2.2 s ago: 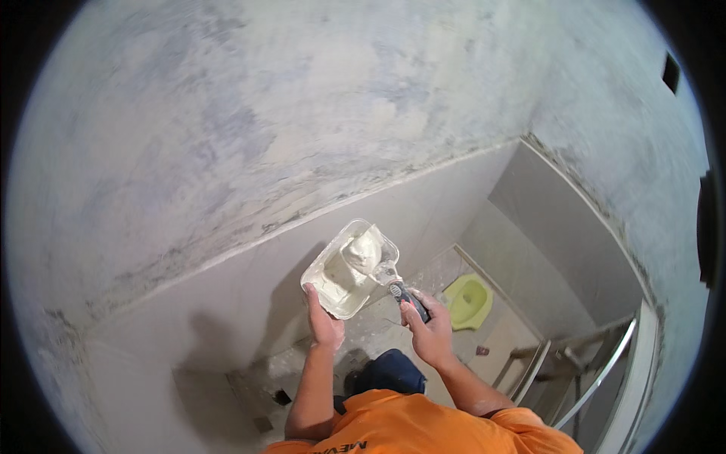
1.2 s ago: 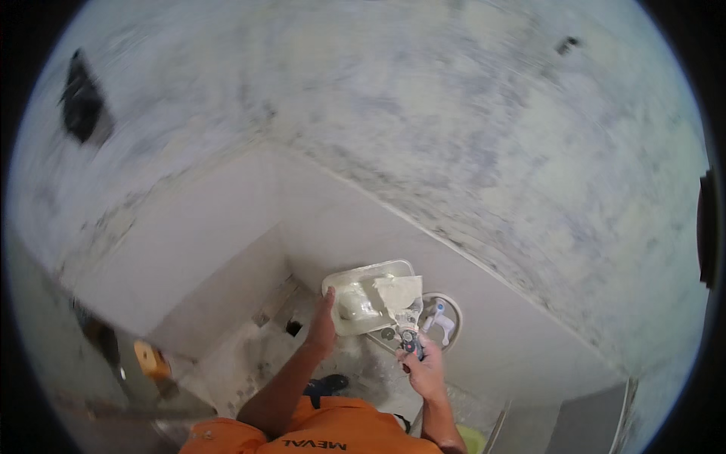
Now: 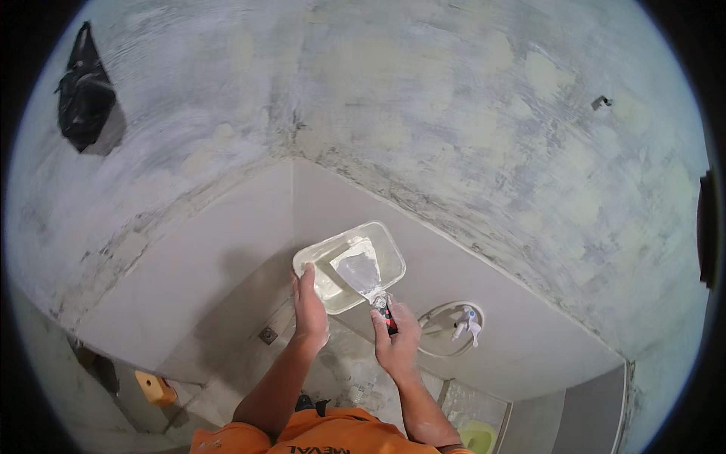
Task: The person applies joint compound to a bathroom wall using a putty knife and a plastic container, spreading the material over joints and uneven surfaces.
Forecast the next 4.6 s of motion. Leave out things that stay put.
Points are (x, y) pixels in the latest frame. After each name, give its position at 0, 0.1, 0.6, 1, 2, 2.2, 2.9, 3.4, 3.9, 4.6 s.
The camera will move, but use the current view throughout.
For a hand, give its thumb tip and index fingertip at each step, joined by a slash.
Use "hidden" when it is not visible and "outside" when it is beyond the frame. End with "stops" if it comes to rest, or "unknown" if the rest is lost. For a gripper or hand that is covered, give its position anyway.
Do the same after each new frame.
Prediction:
white plastic container of joint compound: (348, 266) (364, 258) (402, 225) (458, 250) (494, 335) (503, 340) (512, 286) (507, 294) (475, 316) (474, 314)
putty knife with black and red handle: (373, 292) (385, 291) (440, 324) (500, 287) (532, 340) (548, 334) (506, 339) (517, 365) (478, 371) (494, 370)
left hand: (306, 268)/(308, 258) (322, 250)/(325, 245) (362, 212)/(369, 212) (439, 223)/(432, 214) (502, 296)/(496, 316) (504, 297)/(500, 316) (492, 266)/(493, 279) (489, 281)/(483, 262) (460, 295)/(455, 282) (459, 290)/(458, 293)
right hand: (377, 314)/(384, 303) (387, 313)/(395, 302) (434, 347)/(444, 339) (521, 326)/(531, 315) (546, 347)/(547, 342) (566, 345)/(564, 341) (488, 373)/(511, 351) (507, 400)/(523, 384) (473, 404)/(483, 386) (498, 388)/(490, 382)

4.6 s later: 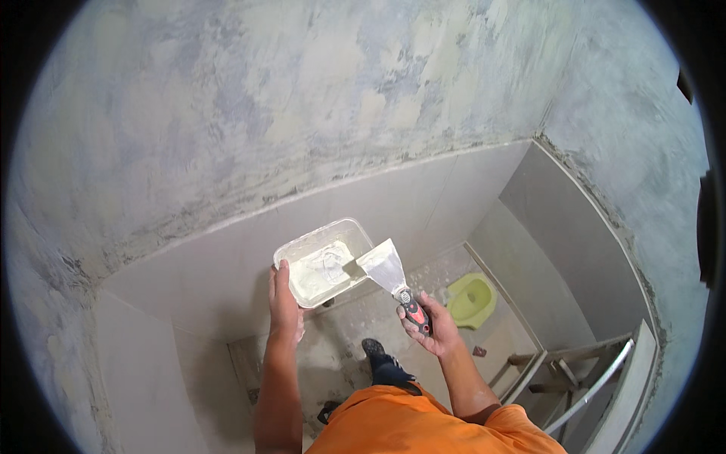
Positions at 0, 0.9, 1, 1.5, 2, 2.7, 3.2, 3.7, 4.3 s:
white plastic container of joint compound: (323, 262) (326, 189) (326, 187) (313, 191) (297, 200) (304, 190) (292, 193) (300, 180) (276, 201)
putty knife with black and red handle: (397, 287) (394, 123) (395, 138) (408, 144) (405, 172) (406, 152) (372, 98) (396, 92) (384, 153)
left hand: (282, 263)/(292, 257) (283, 190)/(288, 189) (283, 186)/(291, 185) (268, 193)/(279, 192) (247, 205)/(260, 201) (257, 193)/(272, 191) (245, 192)/(257, 191) (250, 185)/(265, 181) (226, 214)/(240, 205)
right hand: (419, 299)/(406, 300) (396, 131)/(393, 145) (399, 143)/(397, 159) (411, 154)/(409, 170) (406, 179)/(401, 191) (409, 161)/(404, 179) (375, 108)/(370, 132) (403, 104)/(398, 130) (383, 166)/(381, 170)

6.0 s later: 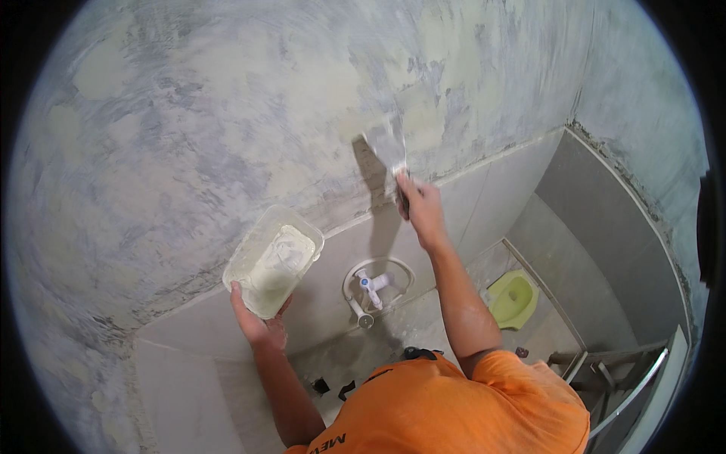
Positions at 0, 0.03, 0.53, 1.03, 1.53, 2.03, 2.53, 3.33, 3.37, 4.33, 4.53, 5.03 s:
white plastic container of joint compound: (273, 261) (274, 263) (267, 270) (290, 260) (296, 268) (276, 284) (281, 281) (275, 304) (275, 306) (262, 317) (257, 324) (241, 344)
putty knife with black and red handle: (396, 166) (395, 156) (396, 192) (395, 221) (376, 177) (379, 161) (394, 174) (340, 188) (335, 185) (306, 199) (340, 269) (327, 227)
left hand: (232, 283)/(249, 269) (232, 284)/(249, 270) (226, 293)/(240, 279) (242, 280)/(260, 269) (247, 290)/(267, 275) (231, 309)/(247, 295) (235, 305)/(252, 292) (237, 331)/(247, 319) (236, 335)/(246, 322) (229, 341)/(242, 326) (225, 350)/(238, 335) (215, 373)/(225, 358)
right hand: (398, 178)/(400, 203) (398, 167)/(399, 194) (398, 202)/(397, 225) (398, 227)/(400, 250) (376, 186)/(383, 213) (380, 167)/(383, 196) (397, 183)/(402, 210) (347, 197)/(354, 224) (344, 196)/(351, 222) (308, 205)/(318, 235) (337, 272)/(350, 294) (329, 233)/(340, 258)

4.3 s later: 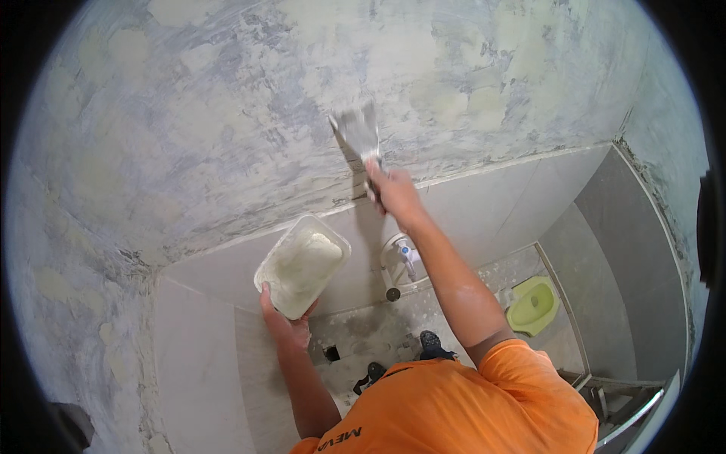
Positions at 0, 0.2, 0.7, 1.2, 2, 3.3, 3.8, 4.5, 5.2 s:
white plastic container of joint compound: (302, 266) (295, 271) (274, 289) (256, 325) (280, 312) (310, 333) (271, 373) (240, 430) (236, 408)
putty knife with black and red handle: (369, 155) (386, 232) (382, 189) (363, 190) (497, 196) (368, 313) (326, 324) (261, 422) (254, 344)
left hand: (264, 284)/(279, 272) (258, 292)/(273, 280) (242, 314)/(254, 302) (230, 354)/(242, 340) (249, 335)/(255, 325) (307, 371)/(281, 363) (290, 398)/(258, 410) (243, 447)/(230, 452) (235, 434)/(231, 431)
right hand: (370, 162)/(374, 192) (383, 234)/(391, 258) (383, 194)/(389, 221) (365, 193)/(369, 218) (490, 205)/(490, 212) (386, 318)/(375, 320) (346, 319)/(332, 309) (271, 417)/(271, 408) (265, 340)/(266, 355)

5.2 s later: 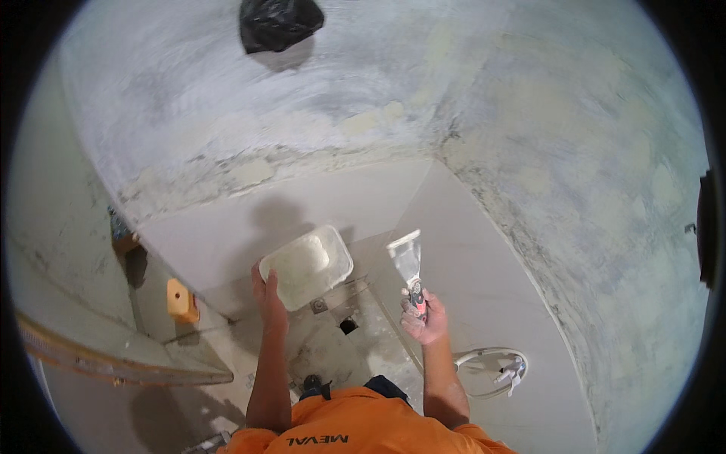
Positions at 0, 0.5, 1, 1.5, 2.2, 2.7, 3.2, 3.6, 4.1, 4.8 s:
white plastic container of joint compound: (306, 267) (335, 237) (316, 202) (320, 198) (313, 204) (347, 196) (317, 201) (313, 203) (308, 215) (291, 209)
putty knife with black and red handle: (413, 279) (440, 231) (425, 166) (394, 173) (391, 168) (437, 166) (373, 176) (386, 196) (404, 185) (390, 187)
left hand: (269, 272)/(264, 262) (299, 228)/(292, 220) (288, 191)/(279, 184) (287, 178)/(285, 179) (286, 189)/(282, 193) (316, 178)/(315, 176) (286, 189)/(284, 186) (280, 192)/(275, 191) (277, 206)/(271, 201) (263, 210)/(252, 203)
right hand: (423, 291)/(405, 296) (446, 244)/(434, 242) (417, 167)/(415, 172) (385, 183)/(399, 187) (378, 178)/(389, 181) (428, 179)/(429, 179) (358, 190)/(378, 184) (388, 211)/(390, 206) (404, 197)/(406, 196) (386, 195)/(381, 196)

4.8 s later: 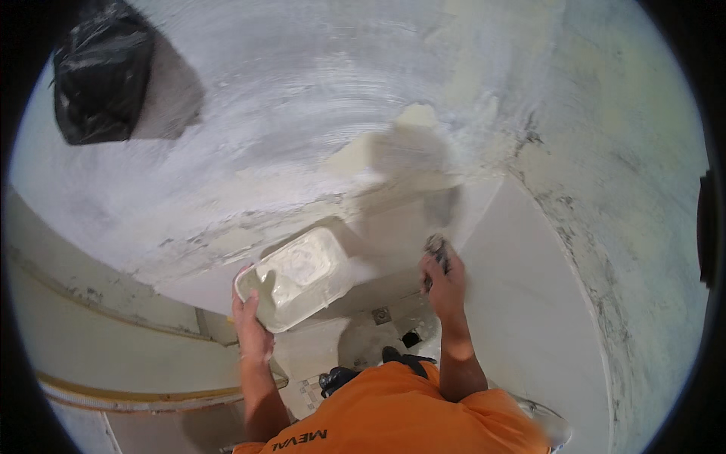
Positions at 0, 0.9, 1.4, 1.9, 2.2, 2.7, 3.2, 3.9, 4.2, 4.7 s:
white plastic container of joint compound: (295, 277) (256, 251) (266, 249) (276, 248) (281, 254) (302, 262) (339, 256) (322, 238) (349, 235) (329, 245)
putty knife with black and red handle: (437, 236) (327, 297) (373, 282) (345, 293) (343, 302) (437, 270) (490, 217) (411, 214) (484, 187) (407, 234)
left hand: (252, 289)/(250, 271) (231, 292)/(218, 269) (259, 287)/(212, 265) (279, 295)/(225, 267) (273, 293)/(226, 266) (278, 294)/(244, 262) (301, 282)/(274, 241) (280, 267)/(263, 236) (306, 263)/(287, 228) (287, 274)/(270, 244)
right hand: (428, 252)/(423, 250) (334, 314)/(331, 293) (382, 304)/(381, 281) (373, 317)/(367, 288) (372, 322)/(362, 299) (460, 281)/(441, 272) (504, 237)/(484, 232) (405, 229)/(416, 218) (476, 203)/(486, 190) (397, 261)/(415, 234)

